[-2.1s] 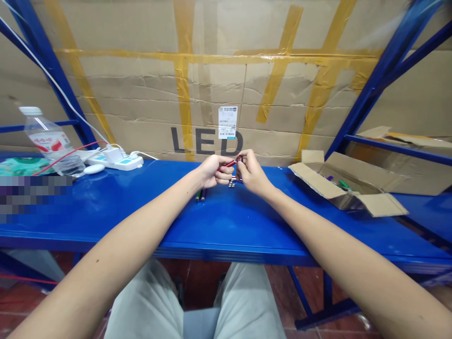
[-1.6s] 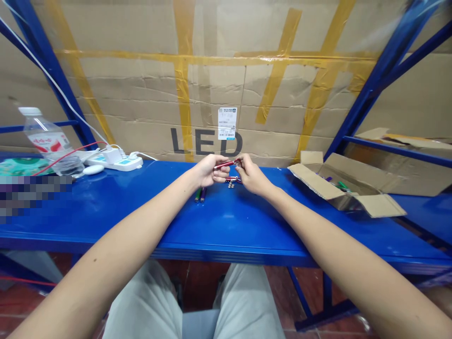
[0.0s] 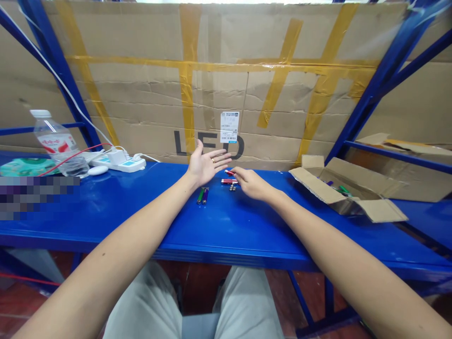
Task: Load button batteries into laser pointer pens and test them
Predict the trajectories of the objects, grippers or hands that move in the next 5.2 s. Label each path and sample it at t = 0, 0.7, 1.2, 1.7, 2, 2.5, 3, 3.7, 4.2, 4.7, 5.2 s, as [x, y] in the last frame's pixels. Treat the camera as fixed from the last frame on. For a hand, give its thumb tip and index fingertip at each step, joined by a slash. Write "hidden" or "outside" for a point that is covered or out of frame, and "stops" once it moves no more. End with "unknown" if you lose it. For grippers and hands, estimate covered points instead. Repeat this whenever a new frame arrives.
left hand: [199, 138]/[226, 147] [206, 143]/[225, 146] [205, 142]/[226, 148] [204, 141]/[227, 149] [204, 141]/[228, 150] [205, 141]/[229, 152] [205, 141]/[229, 151] [207, 142]/[231, 153] [235, 173]/[238, 168] [228, 170]/[231, 171] [227, 175]/[228, 176]
right hand: [232, 174]/[227, 177] [233, 175]/[226, 177] [234, 173]/[227, 176] [234, 173]/[228, 177] [234, 173]/[228, 177] [236, 173]/[229, 177] [236, 174]/[229, 177] [236, 173]/[228, 176] [240, 170]/[238, 170] [244, 171]/[241, 169] [243, 176]/[238, 176]

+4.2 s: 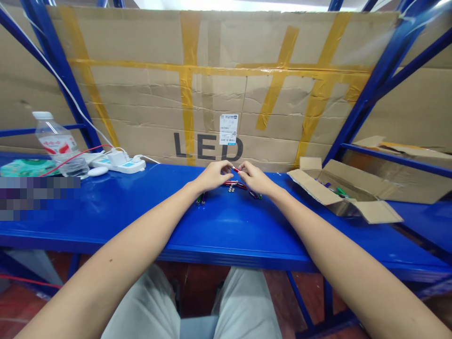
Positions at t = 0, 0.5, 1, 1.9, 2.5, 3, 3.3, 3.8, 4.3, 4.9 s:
red laser pointer pen: [235, 169] [233, 172] [231, 178] stops
purple laser pointer pen: [203, 199] [203, 199] [203, 199] [203, 199] [203, 199] [203, 199] [203, 199] [205, 196] [228, 200] [245, 173]
left hand: [233, 175]/[236, 170] [227, 172]/[229, 173] [225, 177]/[227, 178] [225, 175]/[230, 176] [225, 185]/[230, 189] [225, 184]/[230, 186] [208, 185]/[211, 186] [204, 188]/[210, 189] [216, 196]/[221, 192] [226, 190]/[230, 194]
right hand: [239, 172]/[236, 171] [243, 173]/[240, 171] [242, 177]/[237, 178] [240, 179]/[235, 180] [237, 184]/[230, 187] [237, 184]/[230, 186] [236, 182]/[232, 183] [210, 199]/[203, 197] [233, 206]/[229, 202] [246, 178]/[246, 173]

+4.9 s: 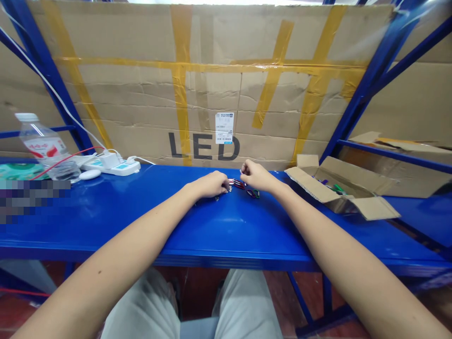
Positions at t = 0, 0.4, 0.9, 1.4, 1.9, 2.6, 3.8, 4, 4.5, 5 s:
small silver pen cap: hidden [217, 199] [217, 199] [217, 199] [217, 199] [217, 199] [217, 199] [217, 199] [219, 198] [230, 171]
left hand: [223, 191]/[228, 194] [219, 191]/[223, 193] [218, 192]/[218, 193] [231, 175]/[233, 175] [226, 178]/[230, 180] [225, 193]/[227, 195] [234, 176]/[240, 176] [235, 174]/[240, 172] [214, 198]/[218, 201] [228, 173]/[230, 174]
right hand: [243, 177]/[243, 173] [240, 180]/[238, 173] [235, 184]/[234, 184] [236, 182]/[234, 182] [241, 178]/[234, 177] [240, 180]/[235, 179] [234, 182]/[233, 182] [235, 180]/[233, 179] [237, 181]/[233, 180] [236, 175]/[231, 179]

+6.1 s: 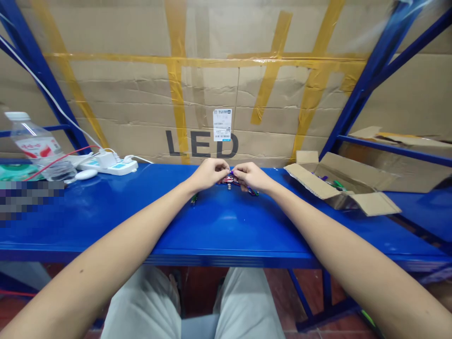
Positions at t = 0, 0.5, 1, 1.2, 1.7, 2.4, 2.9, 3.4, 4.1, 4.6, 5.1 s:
purple laser pointer pen: [232, 171] [234, 167] [231, 169] [232, 169] [236, 168] [236, 171] [232, 168] [235, 167] [239, 163] [226, 158] [224, 161]
left hand: [229, 172]/[229, 175] [228, 167]/[228, 171] [230, 170]/[230, 173] [229, 171]/[230, 174] [228, 168]/[229, 171] [232, 170]/[233, 173] [230, 170]/[230, 174] [229, 164]/[229, 167] [219, 150]/[228, 155] [226, 165]/[226, 162] [227, 159]/[226, 164]
right hand: [230, 171]/[238, 178] [235, 168]/[235, 171] [231, 169]/[234, 175] [232, 168]/[237, 177] [237, 171]/[235, 170] [235, 174]/[240, 174] [232, 169]/[232, 175] [234, 169]/[235, 167] [245, 160]/[243, 159] [236, 168]/[244, 171] [245, 193]/[246, 193]

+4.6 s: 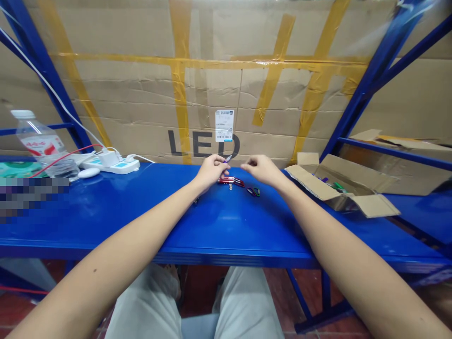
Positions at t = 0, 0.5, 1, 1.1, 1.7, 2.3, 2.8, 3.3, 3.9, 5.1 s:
purple laser pointer pen: [227, 159] [226, 161] [230, 165] [228, 164] [230, 169] [229, 165] [226, 165] [236, 167] [234, 168] [230, 173]
left hand: [228, 166]/[227, 163] [229, 160]/[228, 165] [234, 169]/[230, 174] [235, 168]/[229, 172] [234, 170]/[229, 172] [234, 168]/[227, 174] [231, 167]/[223, 174] [233, 171]/[233, 175] [233, 168]/[233, 174] [196, 139]/[221, 150]
right hand: [237, 169]/[245, 172] [246, 193]/[247, 194] [232, 170]/[236, 172] [232, 171]/[237, 172] [237, 177]/[235, 175] [232, 176]/[231, 168] [234, 177]/[225, 171] [240, 167]/[235, 165] [237, 172]/[233, 169] [232, 175]/[230, 181]

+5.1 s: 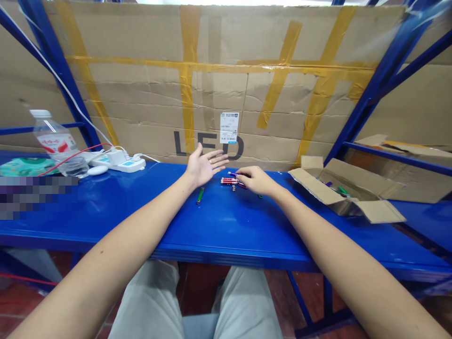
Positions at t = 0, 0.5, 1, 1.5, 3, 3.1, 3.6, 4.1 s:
left hand: [202, 140]/[225, 151] [207, 143]/[228, 155] [209, 144]/[229, 157] [208, 145]/[230, 157] [211, 144]/[234, 158] stops

